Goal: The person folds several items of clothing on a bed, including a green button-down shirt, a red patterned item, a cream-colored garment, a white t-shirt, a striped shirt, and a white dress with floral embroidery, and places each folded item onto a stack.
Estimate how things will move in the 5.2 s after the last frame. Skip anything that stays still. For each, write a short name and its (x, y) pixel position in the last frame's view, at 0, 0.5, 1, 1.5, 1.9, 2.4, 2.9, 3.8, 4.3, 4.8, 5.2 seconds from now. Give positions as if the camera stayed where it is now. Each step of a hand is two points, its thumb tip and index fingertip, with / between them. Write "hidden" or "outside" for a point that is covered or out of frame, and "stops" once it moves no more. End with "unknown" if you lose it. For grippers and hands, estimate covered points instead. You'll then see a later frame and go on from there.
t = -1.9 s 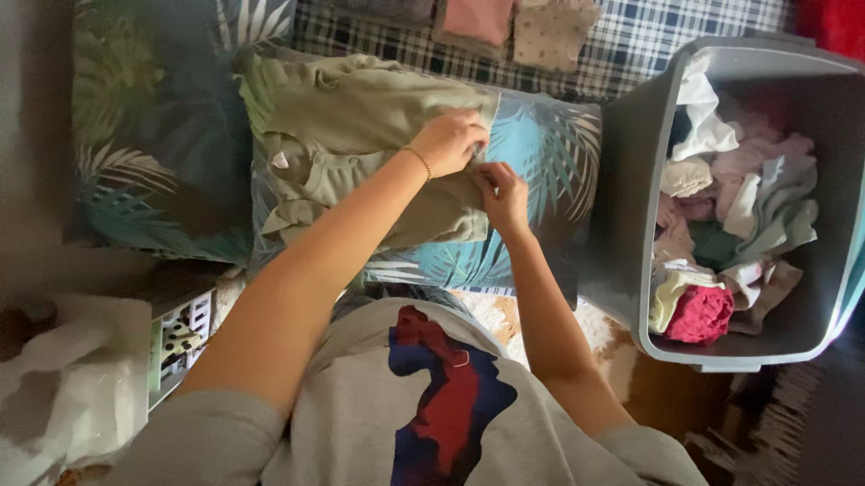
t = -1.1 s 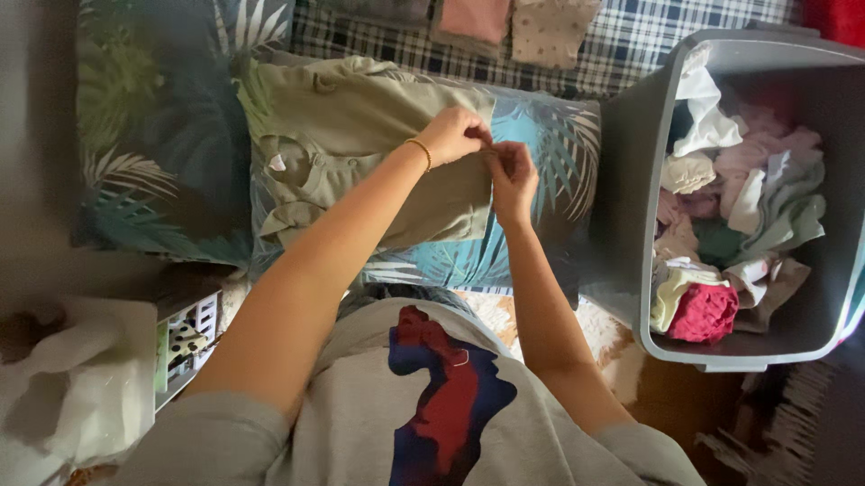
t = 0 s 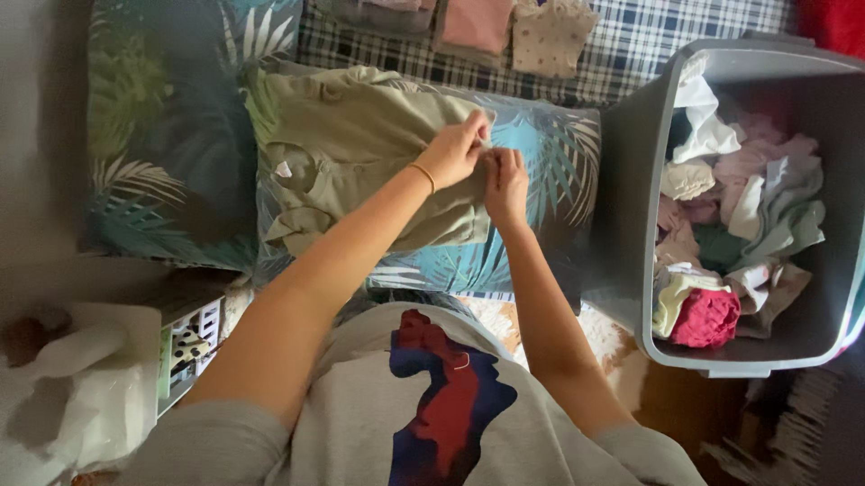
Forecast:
light green button-down shirt: (374, 159) (373, 160) (373, 161) (370, 156) (371, 159) (378, 157) (381, 157) (394, 153) stops
left hand: (480, 145)/(481, 131) (483, 149)/(479, 135) (481, 159)/(478, 133) (473, 152)/(472, 131) (472, 145)/(471, 134) (478, 163)/(476, 156) (477, 161)/(440, 166) (499, 160)/(494, 138) (502, 168)/(498, 148) (506, 160)/(503, 158) (499, 161)/(499, 159)
right hand: (490, 158)/(492, 154) (494, 164)/(491, 160) (495, 157)/(497, 156) (488, 159)/(483, 157) (483, 162)/(477, 157) (492, 165)/(480, 162) (474, 187)/(477, 185) (504, 178)/(506, 171) stops

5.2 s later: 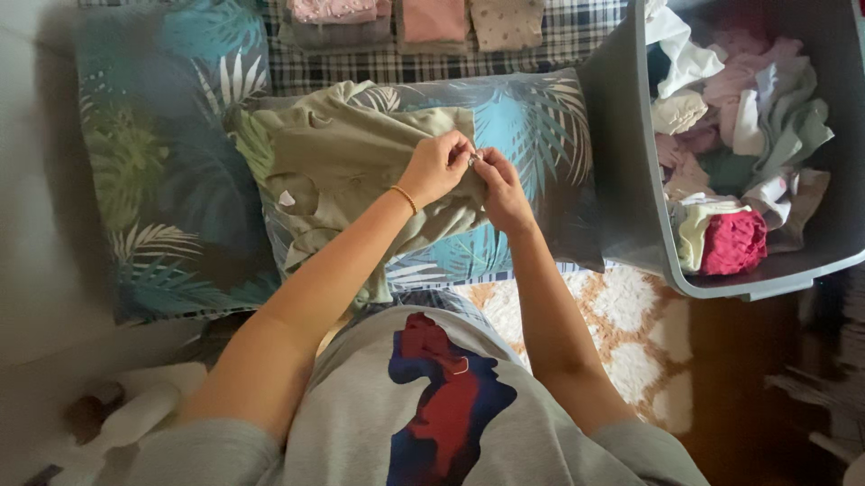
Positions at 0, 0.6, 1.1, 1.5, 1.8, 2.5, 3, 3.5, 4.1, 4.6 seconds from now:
light green button-down shirt: (364, 171) (360, 171) (356, 171) (358, 175) (362, 187) (350, 189) (331, 188) (329, 189) stops
left hand: (468, 153)/(467, 151) (469, 158)/(467, 144) (463, 149)/(449, 133) (462, 149)/(458, 132) (318, 125)/(292, 115) (226, 125)/(224, 125) (244, 166)/(214, 161) (400, 162)/(397, 163) (401, 182)/(405, 174) (409, 172)/(403, 159)
right hand: (480, 163)/(474, 163) (486, 159)/(471, 160) (481, 156)/(474, 157) (488, 148)/(484, 146) (465, 169)/(476, 160) (467, 120)/(485, 122) (453, 211)/(466, 205) (419, 187)/(416, 179) (416, 194)/(414, 184) (419, 181)/(417, 171)

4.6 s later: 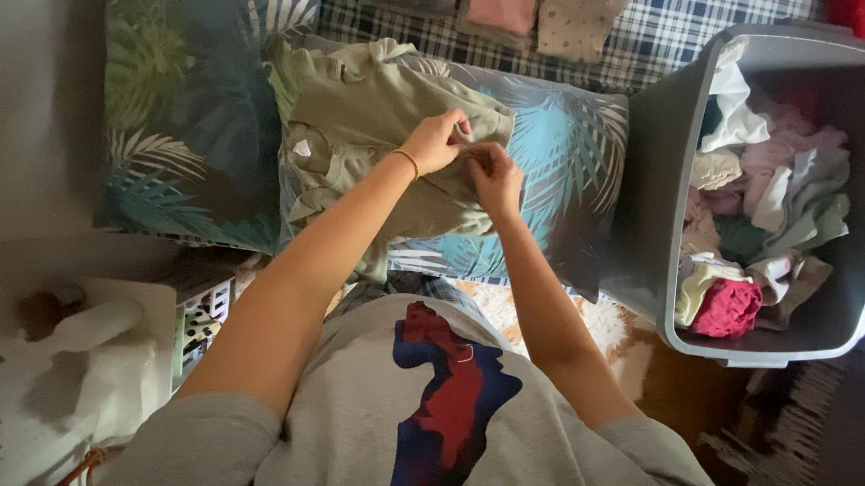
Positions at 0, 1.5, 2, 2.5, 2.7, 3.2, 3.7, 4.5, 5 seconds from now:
left hand: (461, 148)/(461, 133) (456, 144)/(448, 124) (457, 142)/(448, 122) (467, 143)/(456, 129) (478, 146)/(473, 138) (470, 158)/(470, 152) (471, 150)/(464, 155) stops
right hand: (473, 160)/(474, 149) (466, 158)/(473, 152) (470, 157)/(472, 148) (484, 156)/(481, 154) (488, 153)/(484, 151) (487, 150)/(483, 148) (479, 155)/(480, 148) stops

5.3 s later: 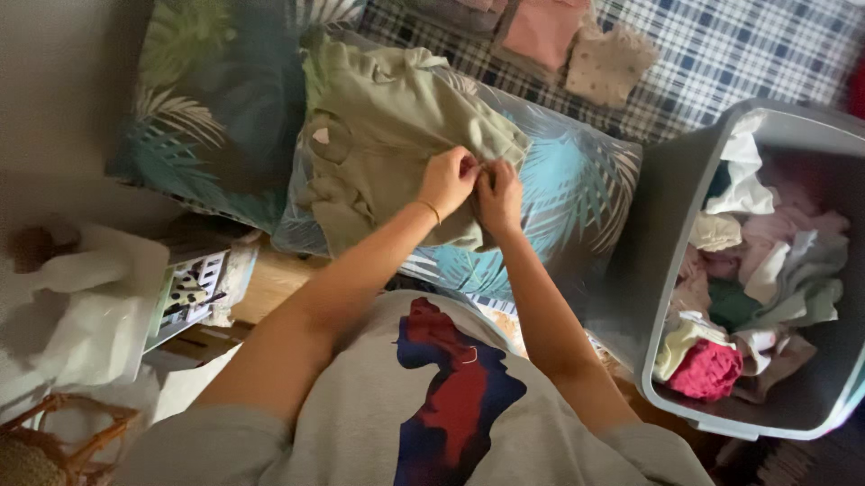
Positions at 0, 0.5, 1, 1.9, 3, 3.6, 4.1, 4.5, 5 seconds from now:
light green button-down shirt: (404, 150) (399, 150) (397, 152) (398, 148) (417, 155) (425, 151) (425, 148) (426, 161) (428, 159)
left hand: (476, 167)/(471, 165) (474, 168)/(464, 170) (471, 171)/(465, 166) (471, 165)/(467, 167) (363, 77)/(349, 64) (362, 87)/(345, 91) (345, 193)/(339, 204) (332, 199)/(320, 188) (377, 165)/(368, 165)
right hand: (481, 173)/(481, 167) (481, 168)/(484, 164) (479, 169)/(474, 174) (478, 169)/(476, 170) (543, 123)/(550, 128) (542, 136)/(560, 116) (503, 229)/(513, 233) (504, 254)/(521, 241) (493, 187)/(505, 172)

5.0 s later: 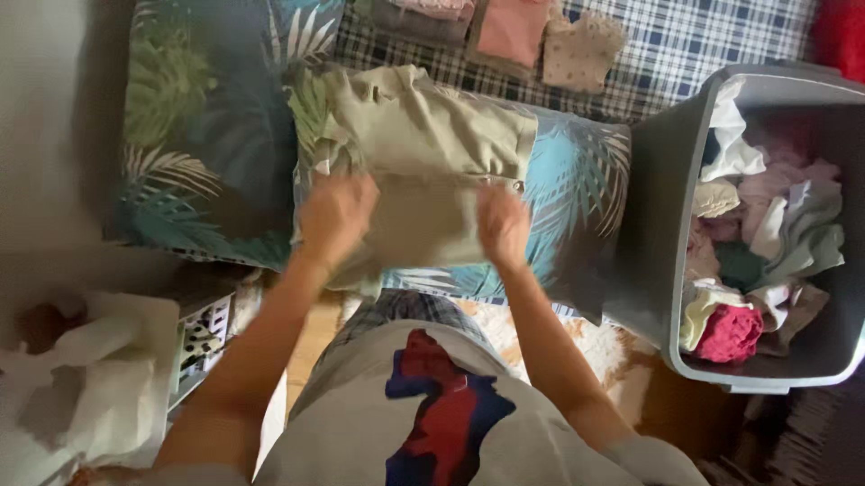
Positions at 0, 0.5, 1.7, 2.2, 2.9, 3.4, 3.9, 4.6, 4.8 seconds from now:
light green button-down shirt: (419, 178) (423, 173) outside (415, 168) (410, 153) (409, 154) (428, 173) (418, 159) (417, 168)
left hand: (370, 193)/(360, 193) (348, 86)/(312, 80) outside (311, 219)/(311, 214) (408, 238)/(396, 197) (403, 193)/(422, 203) (373, 186)/(404, 184) (426, 212)/(407, 176) (378, 206)/(361, 175)
right hand: (487, 196)/(498, 179) (521, 123)/(547, 106) outside (527, 224)/(516, 208) (504, 134)/(507, 120) (430, 47)/(428, 43) (545, 227)/(537, 233) (425, 225)/(433, 184) (471, 221)/(499, 181)

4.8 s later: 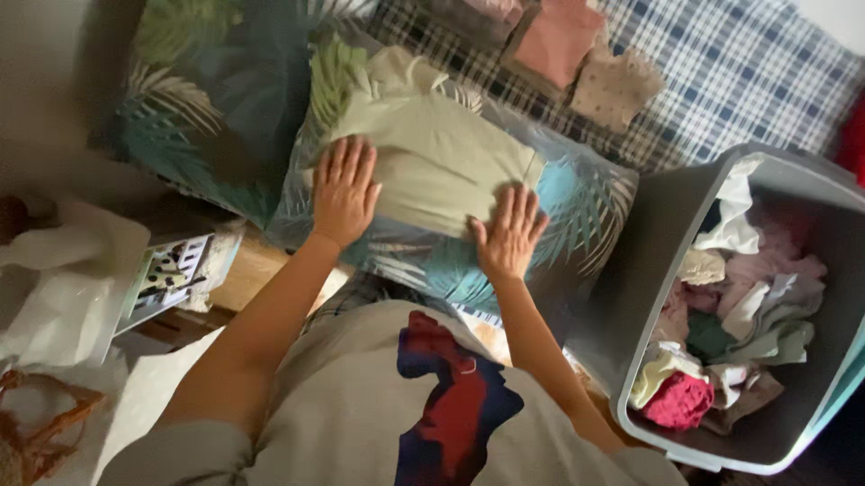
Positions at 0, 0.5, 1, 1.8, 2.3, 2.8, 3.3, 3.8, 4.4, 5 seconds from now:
light green button-down shirt: (430, 151) (433, 153) (424, 140) (413, 171) (413, 162) (417, 180) (418, 180) (418, 183) (415, 184) (373, 165)
left hand: (382, 180)/(371, 144) (414, 45)/(373, 54) (390, 48)/(379, 23) (378, 140)/(381, 124) (373, 150)/(364, 86) (384, 136)/(372, 122) (371, 172)/(381, 153) (391, 147)/(387, 123) (409, 180)/(403, 136) (433, 217)/(423, 184)
right hand: (470, 218)/(507, 185) (528, 144)/(542, 133) (520, 155)/(539, 129) (456, 160)/(465, 158) (460, 68)/(482, 45) (504, 201)/(514, 200) (449, 220)/(461, 207) (499, 203)/(515, 196) (491, 207)/(530, 209) (397, 194)/(412, 170)

